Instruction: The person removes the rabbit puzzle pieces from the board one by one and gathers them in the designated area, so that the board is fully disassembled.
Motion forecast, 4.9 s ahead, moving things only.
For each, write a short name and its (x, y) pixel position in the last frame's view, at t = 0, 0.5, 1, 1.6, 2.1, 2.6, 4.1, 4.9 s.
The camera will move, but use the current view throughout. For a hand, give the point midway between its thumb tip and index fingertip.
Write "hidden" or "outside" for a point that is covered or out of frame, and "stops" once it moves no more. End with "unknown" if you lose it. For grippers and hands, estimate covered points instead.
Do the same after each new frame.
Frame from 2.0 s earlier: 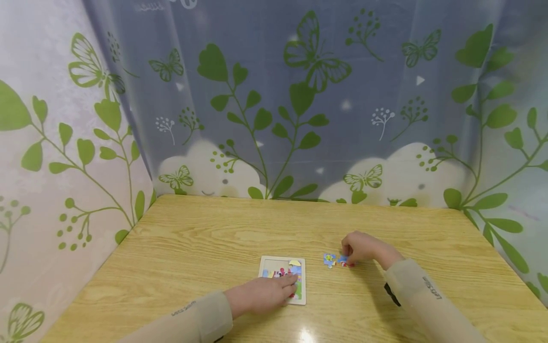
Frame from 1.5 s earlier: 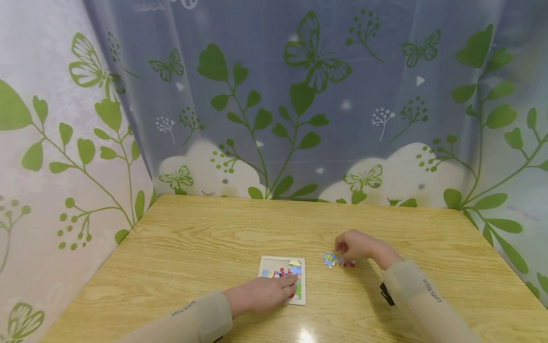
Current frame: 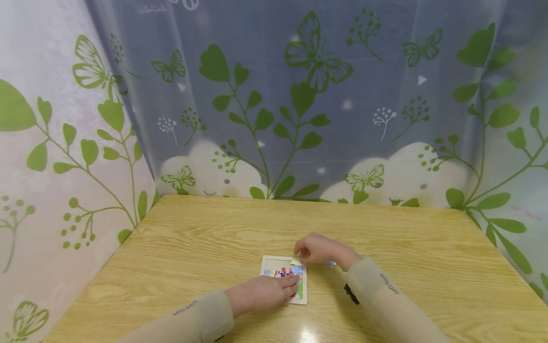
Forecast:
blue puzzle piece with pale yellow corner: (296, 266) (296, 266) (296, 266) (296, 267) (296, 266) (297, 266) (300, 260) (326, 257)
right hand: (297, 255) (297, 260) (297, 262) (297, 262) (297, 262) (297, 262) (302, 251) (325, 248)

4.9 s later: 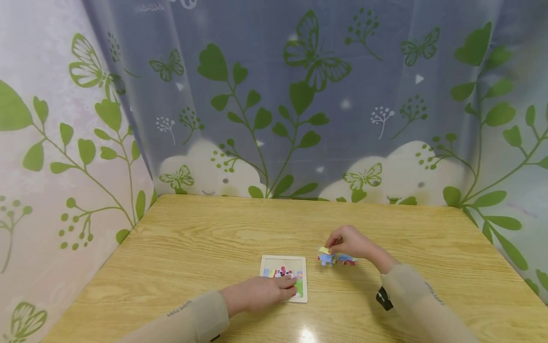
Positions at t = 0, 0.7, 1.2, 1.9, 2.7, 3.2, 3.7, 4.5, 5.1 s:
blue puzzle piece with pale yellow corner: (325, 255) (347, 257) (361, 259) stops
right hand: (324, 246) (346, 249) (358, 249) (362, 251) (362, 251) (362, 251) (358, 257) stops

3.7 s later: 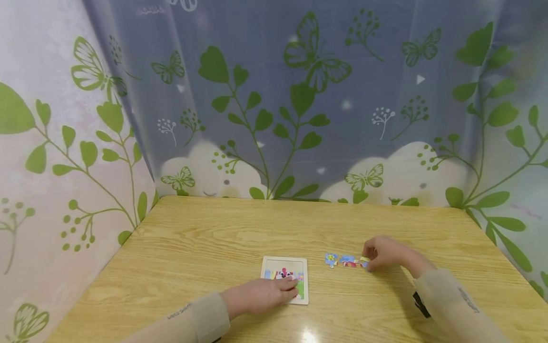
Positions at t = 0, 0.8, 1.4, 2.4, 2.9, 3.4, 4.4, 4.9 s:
left hand: (290, 288) (290, 288) (290, 288) (292, 298) stops
right hand: (360, 259) (360, 259) (357, 257) (330, 252) (309, 254) (287, 259) (274, 266) (272, 267)

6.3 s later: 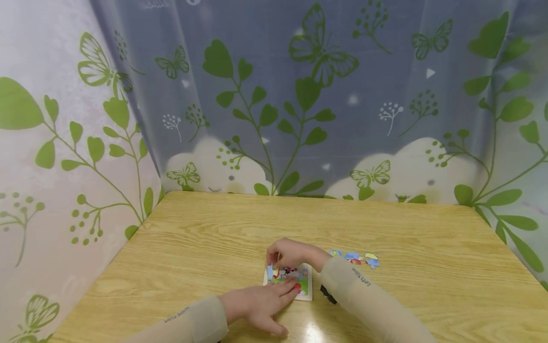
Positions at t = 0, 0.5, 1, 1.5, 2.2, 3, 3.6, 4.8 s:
light blue puzzle piece with yellow and white marking: (274, 272) (275, 271) (285, 264) (304, 264) (325, 267) (335, 271) stops
right hand: (274, 262) (276, 260) (285, 254) (303, 253) (325, 257) (335, 260) (337, 261) (337, 265)

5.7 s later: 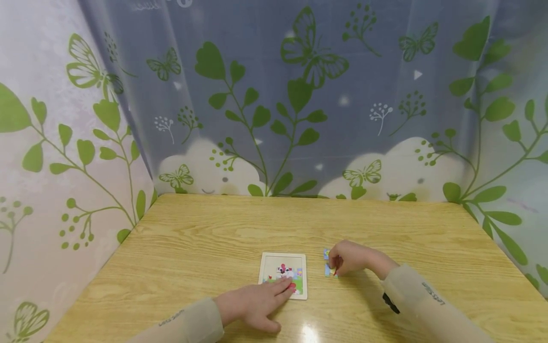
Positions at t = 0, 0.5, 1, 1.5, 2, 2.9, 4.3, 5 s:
right hand: (331, 267) (332, 264) (325, 262) (317, 259) (304, 260) (286, 260) stops

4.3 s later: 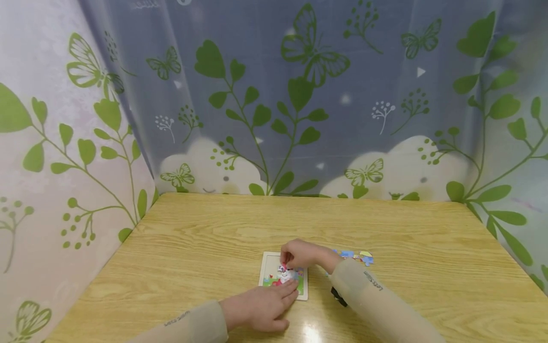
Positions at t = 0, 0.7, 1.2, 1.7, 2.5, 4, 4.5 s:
white rabbit face puzzle piece: (284, 272) (284, 272) (284, 272) (284, 271) (284, 270) (318, 267) (337, 272)
right hand: (286, 260) (284, 263) (284, 262) (283, 262) (284, 259) (317, 255) (334, 259)

